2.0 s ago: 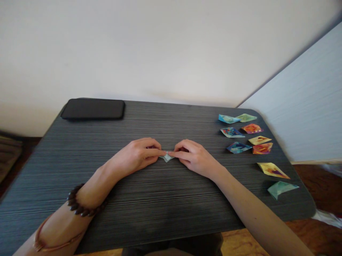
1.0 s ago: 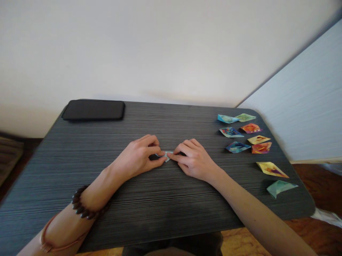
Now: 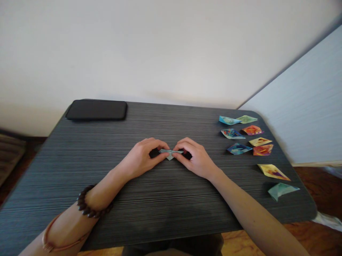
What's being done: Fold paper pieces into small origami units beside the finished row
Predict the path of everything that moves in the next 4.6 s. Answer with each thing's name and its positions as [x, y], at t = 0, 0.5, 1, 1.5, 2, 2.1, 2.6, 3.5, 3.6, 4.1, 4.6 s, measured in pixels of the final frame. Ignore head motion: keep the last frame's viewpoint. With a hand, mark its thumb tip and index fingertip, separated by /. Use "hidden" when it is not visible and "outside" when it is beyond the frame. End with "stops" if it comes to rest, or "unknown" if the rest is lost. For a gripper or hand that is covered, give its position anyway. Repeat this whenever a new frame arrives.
light teal origami paper: [170, 154] [172, 153] [171, 153] [171, 154] [171, 150] [171, 152] [171, 153] [166, 140] [166, 141] [171, 146] [171, 149]
left hand: [168, 155]/[169, 150] [169, 152]/[169, 156] [172, 157]/[168, 156] [168, 150]/[169, 158] [171, 156]/[170, 149] [171, 154]/[170, 153] [167, 147]/[170, 153] [169, 144]/[166, 138] [168, 144]/[168, 138] [170, 148]/[171, 141] [167, 149]/[168, 142]
right hand: [175, 155]/[174, 153] [176, 151]/[176, 155] [175, 154]/[176, 159] [178, 151]/[176, 161] [175, 154]/[175, 158] [175, 155]/[175, 159] [179, 151]/[175, 159] [170, 155]/[167, 146] [168, 157]/[167, 147] [175, 151]/[172, 149] [174, 150]/[176, 155]

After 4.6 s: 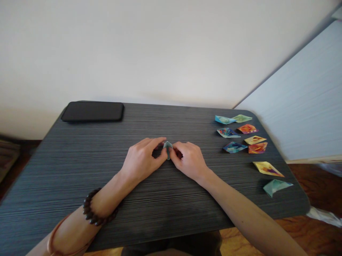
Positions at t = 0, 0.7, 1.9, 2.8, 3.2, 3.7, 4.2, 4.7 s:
left hand: [164, 149]/[165, 142] [160, 149]/[154, 156] [161, 150]/[155, 156] [162, 152]/[155, 157] [160, 148]/[153, 155] [162, 149]/[156, 156] [161, 150]/[158, 155] [160, 150]/[160, 146]

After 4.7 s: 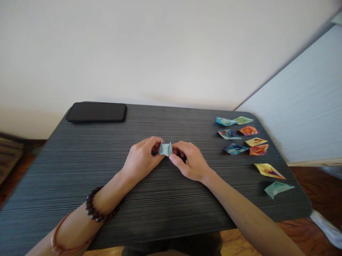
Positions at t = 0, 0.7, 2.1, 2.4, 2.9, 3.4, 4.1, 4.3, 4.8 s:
left hand: [161, 151]/[162, 146] [163, 149]/[162, 148] [168, 153]/[169, 144] [168, 148]/[167, 140] [169, 158]/[166, 144] [168, 150]/[168, 148] [171, 155]/[167, 157] [171, 157]/[169, 152] [169, 151]/[169, 150]
right hand: [169, 156]/[169, 153] [167, 158]/[173, 160] [175, 151]/[179, 159] [173, 152]/[178, 159] [172, 156]/[172, 153] [173, 150]/[173, 152] stops

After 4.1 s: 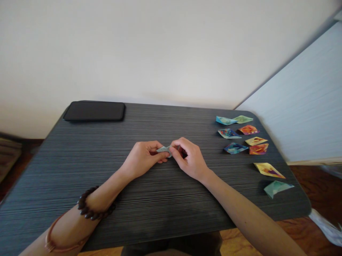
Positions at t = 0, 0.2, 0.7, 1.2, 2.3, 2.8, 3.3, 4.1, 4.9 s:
light teal origami paper: [166, 151] [167, 150] [168, 153] [169, 150] [170, 140] [167, 143] [169, 145] [166, 149] [167, 152]
left hand: [170, 154]/[166, 156] [170, 157]/[168, 152] [168, 151]/[169, 149] [167, 145]/[168, 142] [156, 134]/[160, 136] [159, 139]/[158, 136] [161, 150]/[158, 150] [162, 155]/[152, 151] [164, 153]/[163, 150]
right hand: [172, 149]/[171, 151] [173, 149]/[172, 150] [172, 151]/[171, 152] [175, 147]/[172, 147] [185, 137]/[182, 138] [179, 148]/[175, 147] [180, 147]/[178, 147] [175, 149]/[174, 149] [174, 151]/[172, 152]

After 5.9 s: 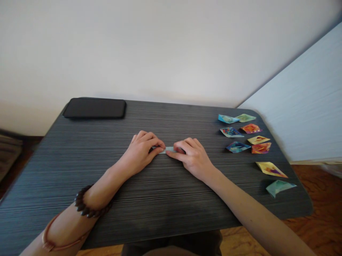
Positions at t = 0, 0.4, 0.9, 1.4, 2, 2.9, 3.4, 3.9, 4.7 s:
light teal origami paper: [168, 150] [167, 150] [169, 150] [168, 148] [167, 149] [167, 148] [167, 145] [165, 143] [168, 149]
left hand: [162, 148]/[163, 149] [160, 147]/[163, 148] [157, 146]/[165, 148] [166, 150]/[163, 151] [161, 150]/[161, 149] [163, 149]/[165, 149] [159, 147]/[162, 144] [161, 150]/[161, 139] [164, 150]/[167, 149]
right hand: [174, 155]/[166, 153] [180, 155]/[171, 155] [179, 155]/[176, 155] [170, 148]/[177, 152] [172, 149]/[176, 151] [170, 150]/[170, 148] [177, 145]/[174, 142] [179, 144]/[173, 138] [172, 150]/[170, 151]

